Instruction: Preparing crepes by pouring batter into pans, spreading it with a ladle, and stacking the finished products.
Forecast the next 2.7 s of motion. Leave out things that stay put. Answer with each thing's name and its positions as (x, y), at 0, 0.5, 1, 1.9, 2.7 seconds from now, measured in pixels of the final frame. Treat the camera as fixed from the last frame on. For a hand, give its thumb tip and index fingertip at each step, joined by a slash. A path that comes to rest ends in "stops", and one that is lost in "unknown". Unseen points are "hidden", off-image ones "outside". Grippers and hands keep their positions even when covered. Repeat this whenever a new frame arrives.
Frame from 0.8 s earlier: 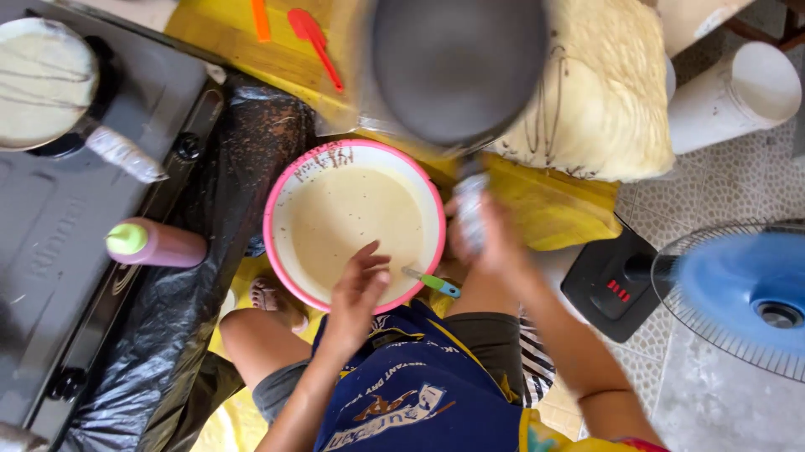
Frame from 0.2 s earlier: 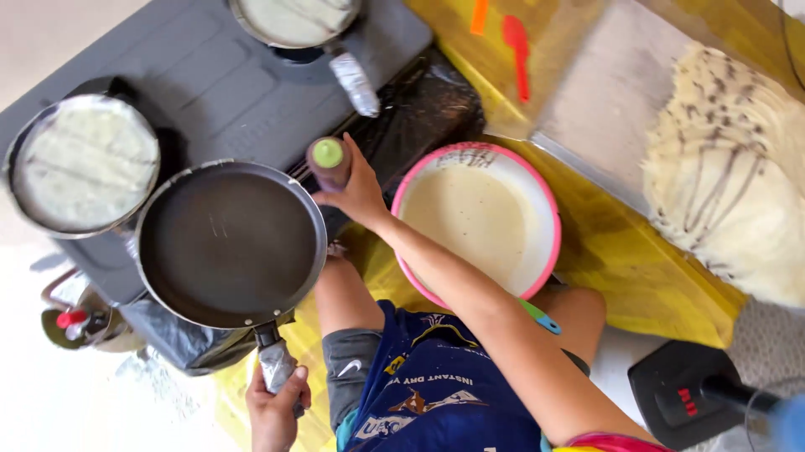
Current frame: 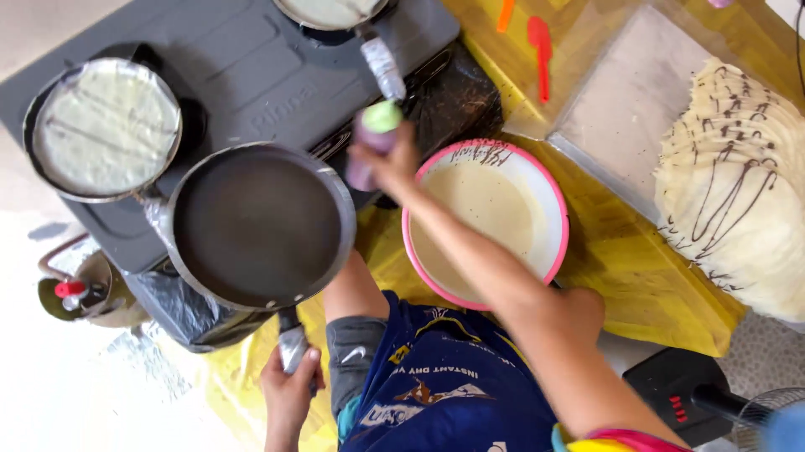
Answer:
dark frying pan with foil-wrapped handle: (260, 227) (479, 247) (491, 239) (352, 194) (471, 219)
chocolate squeeze bottle with green cap: (372, 146) (539, 260) (577, 306) hidden (336, 163)
ladle with green and blue handle: (535, 307) (535, 307) (535, 307) hidden (581, 282)
left hand: (315, 352)/(312, 357) (445, 327)/(431, 337) (452, 320)/(438, 332) (367, 324)/(361, 328) (422, 275)/(392, 280)
right hand: (356, 154)/(388, 123) (514, 274)/(531, 234) (537, 296)/(562, 270) (459, 257)/(467, 234) (624, 314)/(620, 291)

